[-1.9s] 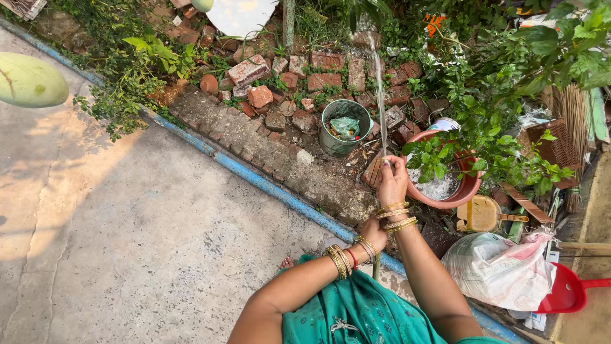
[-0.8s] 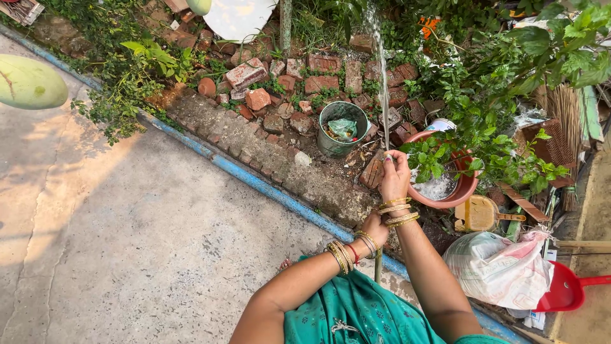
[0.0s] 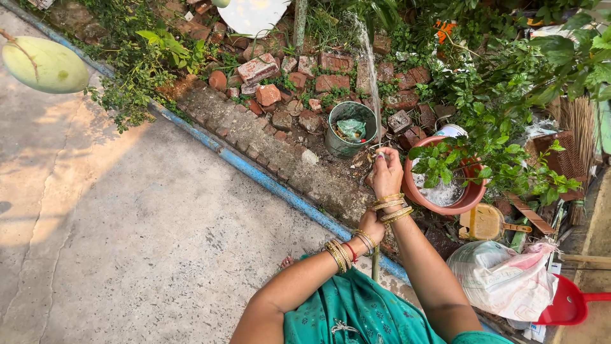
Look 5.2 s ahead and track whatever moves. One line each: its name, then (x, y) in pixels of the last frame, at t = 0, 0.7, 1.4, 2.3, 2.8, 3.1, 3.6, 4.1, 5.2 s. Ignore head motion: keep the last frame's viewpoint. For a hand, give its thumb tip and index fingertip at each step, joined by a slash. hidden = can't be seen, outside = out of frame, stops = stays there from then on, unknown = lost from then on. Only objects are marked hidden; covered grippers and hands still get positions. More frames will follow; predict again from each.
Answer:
left hand: (383, 216)/(381, 209) (384, 218)/(381, 209) (385, 217)/(384, 211) (384, 216)/(382, 211) (383, 215)/(380, 209) (384, 216)/(381, 210) (383, 217)/(383, 212) (388, 218)/(385, 214) (399, 218)/(397, 208)
right hand: (379, 155)/(378, 152) (381, 155)/(380, 152) (382, 155)/(381, 153) (377, 155)/(375, 152) (378, 153)/(376, 152) (379, 154)/(377, 152) (379, 155)/(377, 152) (388, 155)/(386, 153) (404, 153)/(403, 150)

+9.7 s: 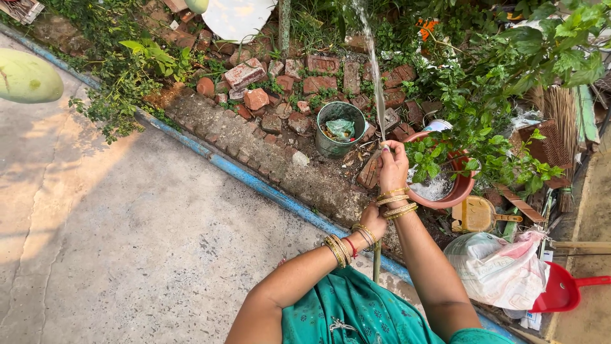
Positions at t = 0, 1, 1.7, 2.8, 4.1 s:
right hand: (385, 147)/(383, 145) (385, 147)/(383, 146) (374, 150)/(373, 148) stops

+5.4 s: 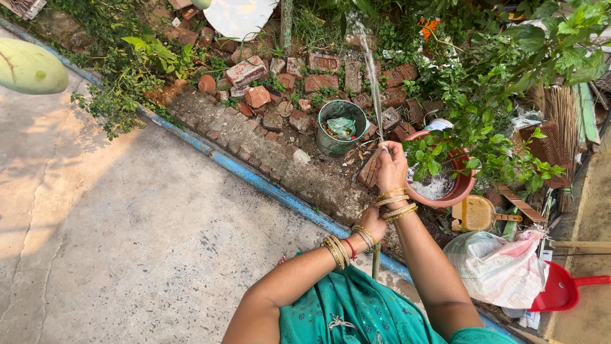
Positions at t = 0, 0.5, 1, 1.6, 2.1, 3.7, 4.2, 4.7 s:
olive-green garden hose: (377, 255) (376, 254) (376, 254) (375, 256) (375, 257) (387, 227) (383, 213) (381, 210)
left hand: (386, 213)/(384, 204) (385, 214)/(381, 203) (384, 213)/(381, 208) (382, 214)/(380, 207) (384, 216)/(382, 210) (402, 312)/(414, 318) unknown
right hand: (383, 148)/(381, 146) (379, 149)/(377, 147) (378, 149)/(377, 147) (377, 150)/(376, 148) (378, 153)/(377, 151) (391, 121)/(388, 115) (382, 109)/(380, 104) (382, 102)/(379, 98)

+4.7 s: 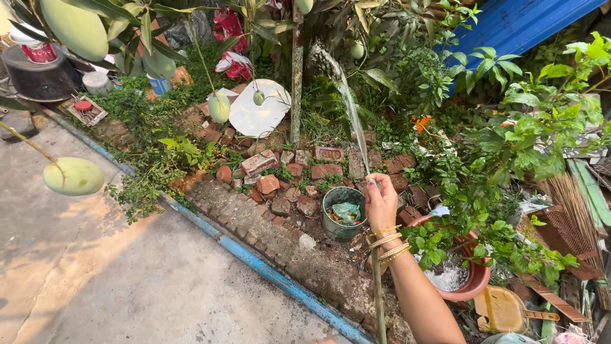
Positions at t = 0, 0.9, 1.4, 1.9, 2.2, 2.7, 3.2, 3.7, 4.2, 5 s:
olive-green garden hose: (377, 277) (383, 262) (385, 264) (381, 269) (382, 268) (386, 268) stops
right hand: (370, 181)/(368, 178) (392, 157)/(390, 152) (392, 160)/(391, 156) (389, 163)/(387, 161) (398, 163)/(397, 158) (401, 164)/(400, 160) (409, 164)/(407, 161) (409, 164)/(407, 160) (415, 163)/(414, 160) (415, 165)/(412, 162)

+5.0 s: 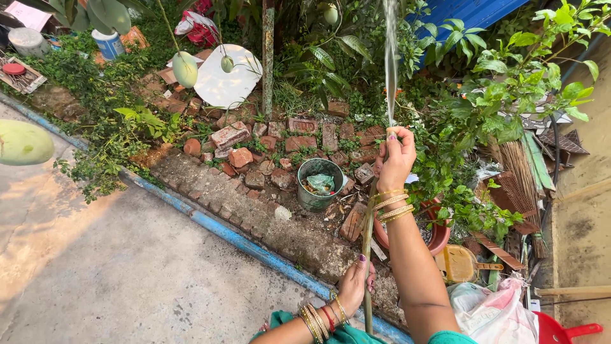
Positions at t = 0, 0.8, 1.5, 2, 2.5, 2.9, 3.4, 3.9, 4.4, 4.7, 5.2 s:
olive-green garden hose: (367, 241) (367, 242) (367, 244) (368, 244) (389, 258) (390, 258) (386, 250) (384, 242) (378, 240) (381, 236) (369, 235)
left hand: (360, 256)/(372, 274) (361, 259)/(372, 275) (362, 260)/(372, 276) (363, 259)/(373, 275) (371, 253)/(375, 250) (360, 247)/(360, 240) (357, 247)/(358, 241) (353, 244)/(355, 238) (350, 244)/(350, 239) (350, 245)/(352, 239) (371, 267)/(381, 257)
right hand: (393, 135)/(390, 132) (389, 137)/(387, 134) (393, 138)/(392, 136) (401, 139)/(399, 137) (408, 149)/(407, 145) (403, 150)/(403, 145) (401, 137)/(400, 131) (395, 126)/(394, 122) (390, 124)/(387, 119) (394, 114)/(391, 109) (378, 124)/(376, 121)

